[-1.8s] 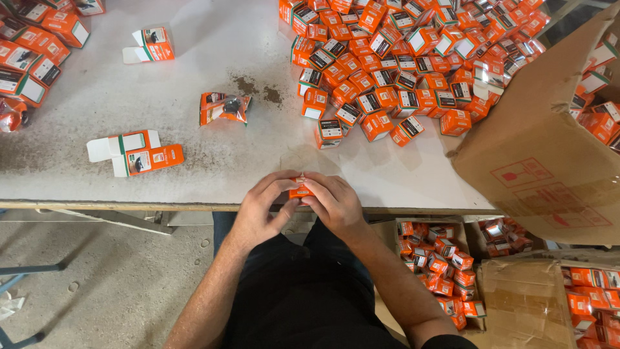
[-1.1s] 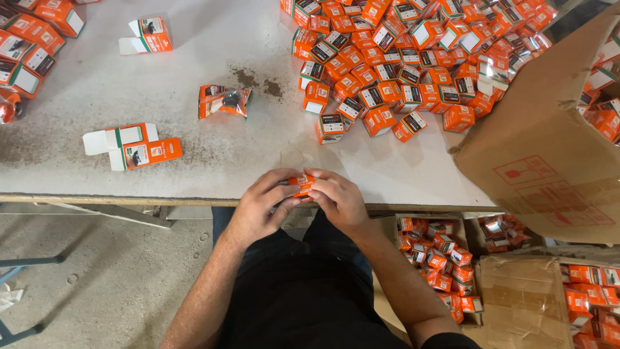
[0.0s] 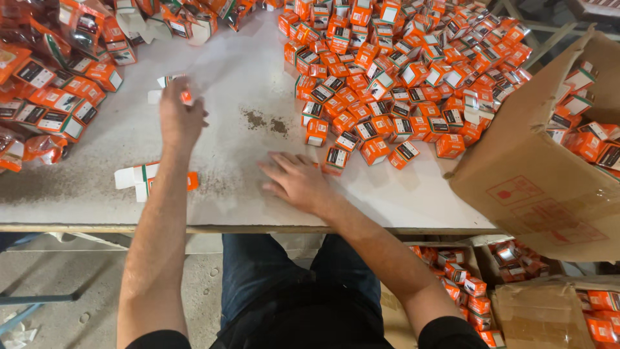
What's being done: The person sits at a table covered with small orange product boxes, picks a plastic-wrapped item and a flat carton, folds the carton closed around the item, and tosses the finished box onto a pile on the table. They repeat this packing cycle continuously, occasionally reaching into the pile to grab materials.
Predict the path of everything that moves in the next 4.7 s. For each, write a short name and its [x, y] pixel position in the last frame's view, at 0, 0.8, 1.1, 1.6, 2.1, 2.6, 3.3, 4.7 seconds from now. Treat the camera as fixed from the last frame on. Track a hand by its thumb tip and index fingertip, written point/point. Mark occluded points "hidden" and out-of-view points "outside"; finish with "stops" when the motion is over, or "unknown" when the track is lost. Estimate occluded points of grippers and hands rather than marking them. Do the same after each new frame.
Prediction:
orange carton with white flaps: [176, 91] [293, 186] [307, 199] [301, 192] [305, 197] [303, 196] [313, 195] [316, 195]
item in orange plastic wrapper: [274, 164] [334, 202] [330, 197] [323, 195] [331, 205] [305, 185] [312, 200] [316, 203]
left hand: [200, 96]/[189, 72] [273, 195]/[283, 188] [289, 216]/[292, 203] [302, 213]/[297, 187] [309, 217]/[300, 184] [308, 218]/[296, 179] [311, 219]/[308, 192] [315, 219]/[312, 192]
right hand: [261, 189]/[257, 162] [328, 193]/[323, 179] [319, 192]/[321, 176] [314, 209]/[327, 183] [331, 224]/[343, 194] [323, 215]/[307, 192] [334, 206]/[314, 190] [325, 205]/[317, 200]

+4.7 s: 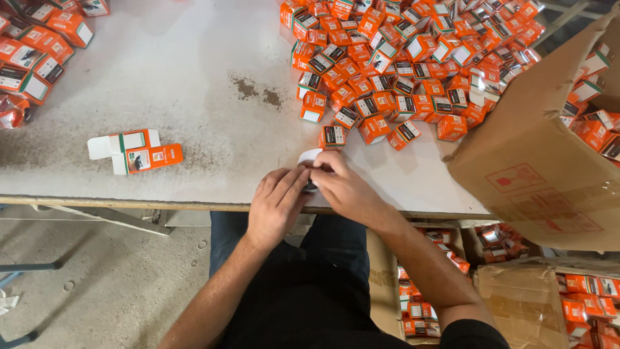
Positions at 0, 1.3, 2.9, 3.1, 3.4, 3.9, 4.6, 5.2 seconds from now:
orange carton with white flaps: [310, 174] [308, 182] [397, 140] stops
orange carton with white flaps: hidden hidden outside outside [212, 47] [292, 142] [300, 127] [301, 141]
item in orange plastic wrapper: hidden hidden hidden hidden hidden [267, 154] [255, 143] hidden
orange plastic packet with green edge: hidden hidden hidden hidden [239, 70] [263, 99] [253, 107] [253, 107]
orange box with black label: hidden hidden [143, 51] [186, 77] [210, 101] stops
orange box with black label: hidden hidden [119, 43] [151, 65] [204, 99] [195, 76] stops
orange box with black label: hidden hidden hidden [220, 54] [264, 81] [232, 59] stops
orange box with black label: hidden hidden hidden hidden [268, 100] [248, 76] stops
small orange product box: hidden hidden hidden [227, 18] [261, 13] stops
left hand: [308, 198]/[306, 170] [308, 197]/[300, 180] [159, 12]/outside [211, 47]/[203, 32] [239, 60]/[236, 49] [278, 139]/[268, 123] [251, 176]/[252, 160] [283, 143]/[303, 113]

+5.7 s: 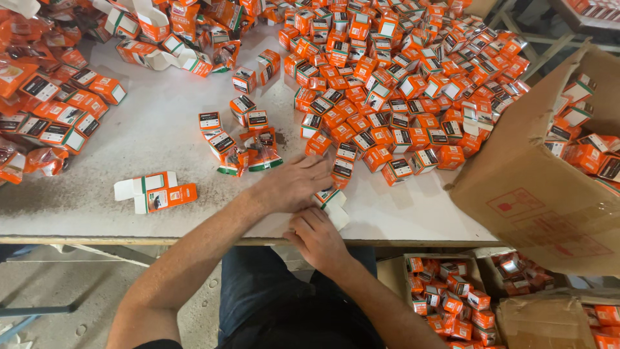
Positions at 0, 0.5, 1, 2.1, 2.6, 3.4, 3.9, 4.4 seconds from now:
orange carton with white flaps: [329, 202] [317, 194] [308, 216] [303, 197] [312, 207] [313, 203] [316, 212] [315, 216]
item in orange plastic wrapper: hidden hidden [335, 214] [305, 206] [314, 213] [314, 209] hidden hidden
left hand: [311, 202]/[326, 182] [306, 218]/[310, 189] [289, 233]/[297, 217] [309, 230]/[304, 190] [316, 227]/[310, 201] [308, 228]/[307, 208] [314, 230]/[305, 214] [314, 233]/[303, 213]
right hand: [286, 236]/[289, 225] [318, 224]/[315, 207] [325, 211]/[328, 198] [302, 224]/[306, 199] [325, 217]/[320, 201] [317, 218]/[320, 194] [320, 216]/[323, 198] [317, 223]/[314, 210]

